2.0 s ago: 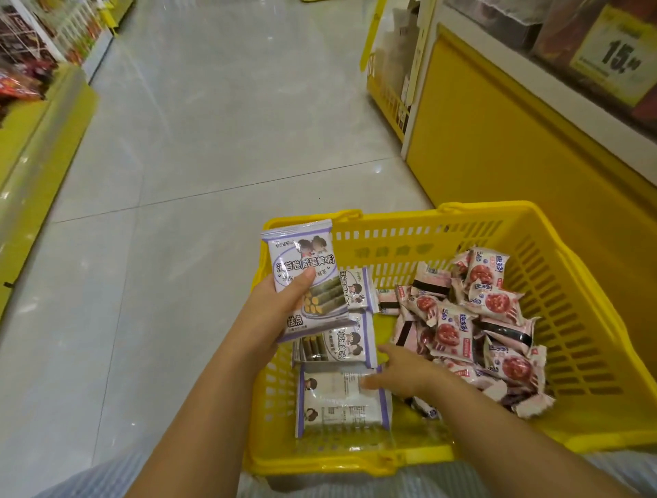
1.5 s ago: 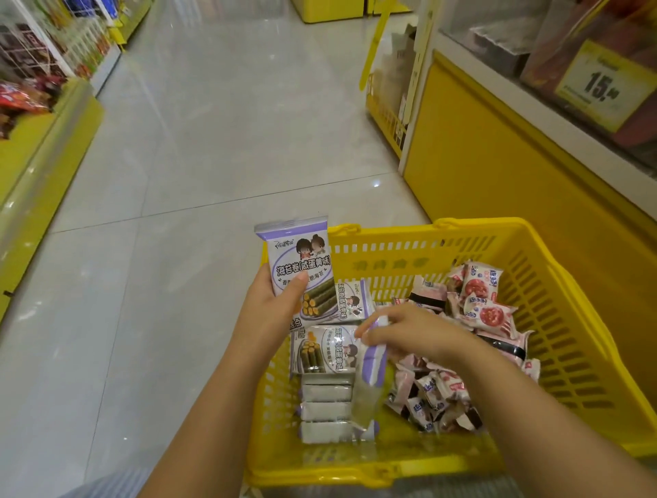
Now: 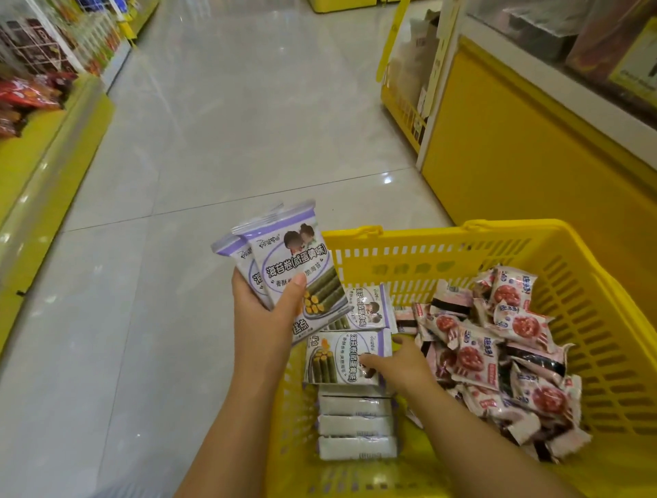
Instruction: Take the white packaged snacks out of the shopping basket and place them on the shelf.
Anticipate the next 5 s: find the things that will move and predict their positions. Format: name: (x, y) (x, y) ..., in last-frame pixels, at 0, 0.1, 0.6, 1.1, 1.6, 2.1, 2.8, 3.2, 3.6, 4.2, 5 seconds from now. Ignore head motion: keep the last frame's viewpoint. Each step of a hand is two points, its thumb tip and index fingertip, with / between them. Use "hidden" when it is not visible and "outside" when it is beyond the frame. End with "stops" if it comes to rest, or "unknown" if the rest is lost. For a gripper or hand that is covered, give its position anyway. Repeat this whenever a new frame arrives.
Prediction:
white and purple seaweed roll pack: (251, 265) (251, 265) (250, 271) (248, 268) (260, 198) hidden hidden hidden hidden hidden hidden
white and purple seaweed roll pack: (298, 271) (300, 269) (297, 267) (296, 263) (348, 208) hidden hidden hidden hidden hidden hidden
white and purple seaweed roll pack: (347, 357) (346, 356) (361, 298) (357, 307) (495, 265) hidden hidden hidden hidden hidden hidden
white and purple seaweed roll pack: (362, 308) (362, 308) (360, 325) (350, 330) hidden hidden hidden hidden hidden hidden hidden
left hand: (299, 276)/(269, 253) (302, 278)/(269, 251) (301, 278)/(256, 252) (301, 274)/(253, 249) (352, 216)/(255, 154) unknown
right hand: (358, 355)/(387, 339) (351, 356)/(380, 347) (366, 296)/(373, 296) (353, 305)/(356, 320) (479, 255)/(492, 242) unknown

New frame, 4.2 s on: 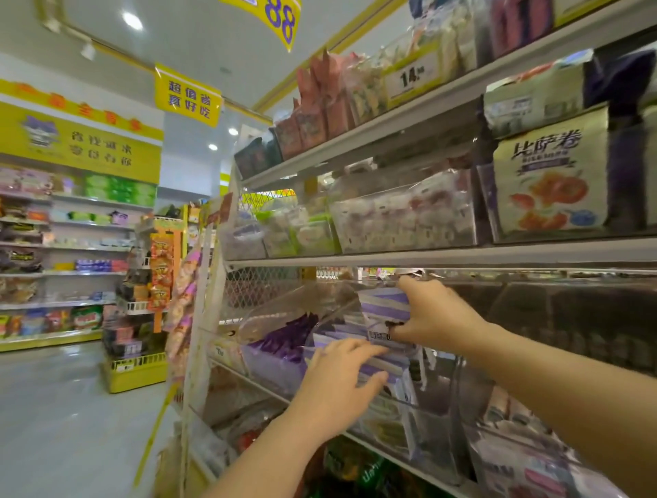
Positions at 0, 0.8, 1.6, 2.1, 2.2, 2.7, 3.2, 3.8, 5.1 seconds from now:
left hand: (386, 367)/(389, 343) (281, 421)/(297, 401) outside outside outside outside outside outside outside
right hand: (386, 328)/(400, 301) (289, 380)/(290, 379) outside outside outside outside outside outside outside

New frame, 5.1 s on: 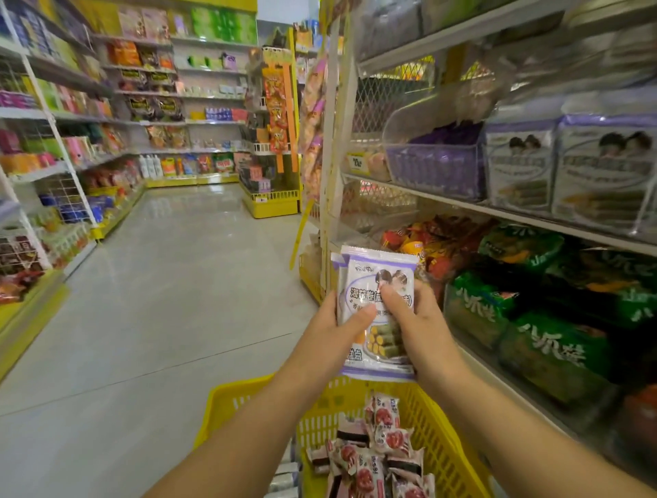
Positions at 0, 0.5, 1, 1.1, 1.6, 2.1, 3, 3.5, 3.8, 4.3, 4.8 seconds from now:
pair of white and purple snack packs: (376, 313) (525, 217) outside outside outside (648, 72) hidden hidden hidden hidden hidden
pair of white and purple snack packs: outside outside outside outside outside outside outside outside outside (294, 409) (307, 321)
left hand: (376, 303)/(370, 286) (504, 223)/(496, 184) outside (650, 93)/(655, 48) (633, 119)/(656, 90) (584, 125)/(614, 96) outside/(278, 497) outside outside (254, 396)/(259, 399) (258, 291)/(277, 314)
right hand: (378, 286)/(385, 278) (586, 187)/(523, 166) outside outside outside (640, 34)/(622, 34) outside outside outside (318, 431)/(316, 407) (324, 350)/(329, 320)

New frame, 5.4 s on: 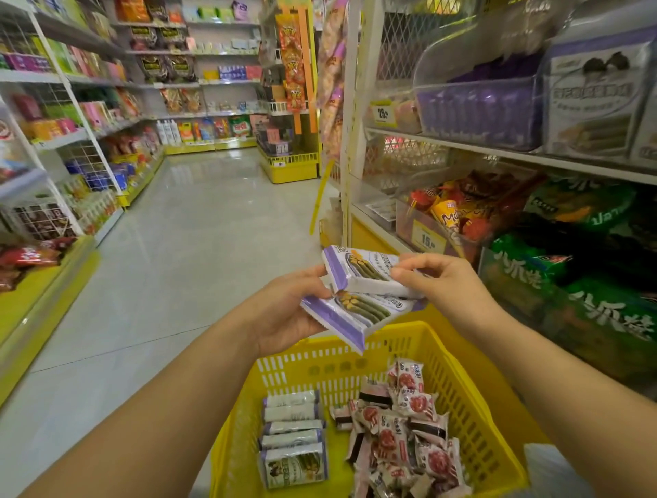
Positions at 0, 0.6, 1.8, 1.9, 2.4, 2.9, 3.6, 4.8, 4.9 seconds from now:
pair of white and purple snack packs: (364, 293) (364, 295) hidden hidden outside outside hidden hidden hidden
pair of white and purple snack packs: (294, 457) (294, 457) hidden hidden hidden hidden hidden (306, 460) (307, 463)
left hand: (330, 301)/(354, 275) (322, 255)/(349, 267) outside outside outside outside (473, 130)/(498, 115) (289, 459)/(288, 436) (292, 467)/(288, 442)
right hand: (392, 270)/(392, 273) (381, 294)/(391, 239) unknown

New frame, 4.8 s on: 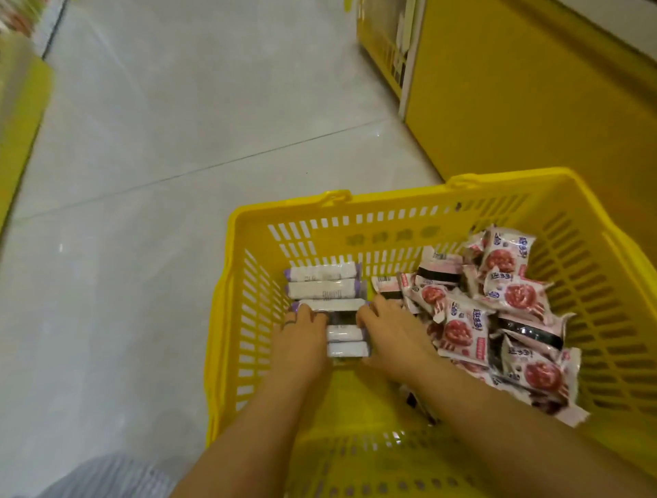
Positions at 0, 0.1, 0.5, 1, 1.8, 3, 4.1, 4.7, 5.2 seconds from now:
pair of white and purple snack packs: (344, 341) (344, 344) (359, 356) (448, 283) hidden hidden hidden hidden hidden
left hand: (322, 340)/(320, 313) (326, 349)/(320, 319) (365, 358)/(349, 335) (374, 257)/(400, 259) outside unknown
right hand: (353, 354)/(358, 319) (356, 357)/(355, 321) (387, 360)/(379, 332) (514, 268)/(476, 152) unknown

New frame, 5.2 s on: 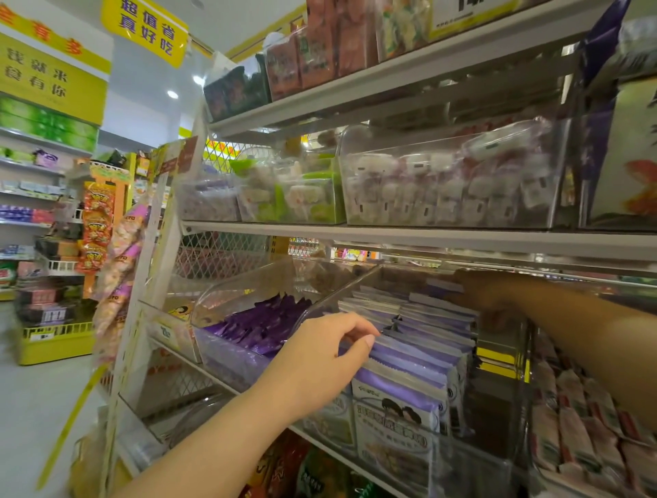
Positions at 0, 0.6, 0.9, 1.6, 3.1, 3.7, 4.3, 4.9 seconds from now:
pair of white and purple snack packs: (446, 289) (407, 276) (394, 280) (420, 294) hidden hidden hidden hidden
left hand: (372, 332)/(385, 332) (372, 333)/(384, 335) (370, 333)/(383, 334) (370, 332)/(382, 335) outside outside outside outside
right hand: (443, 292)/(448, 284) (425, 262)/(425, 279) (403, 285)/(400, 264) (434, 305)/(425, 295) outside outside outside outside

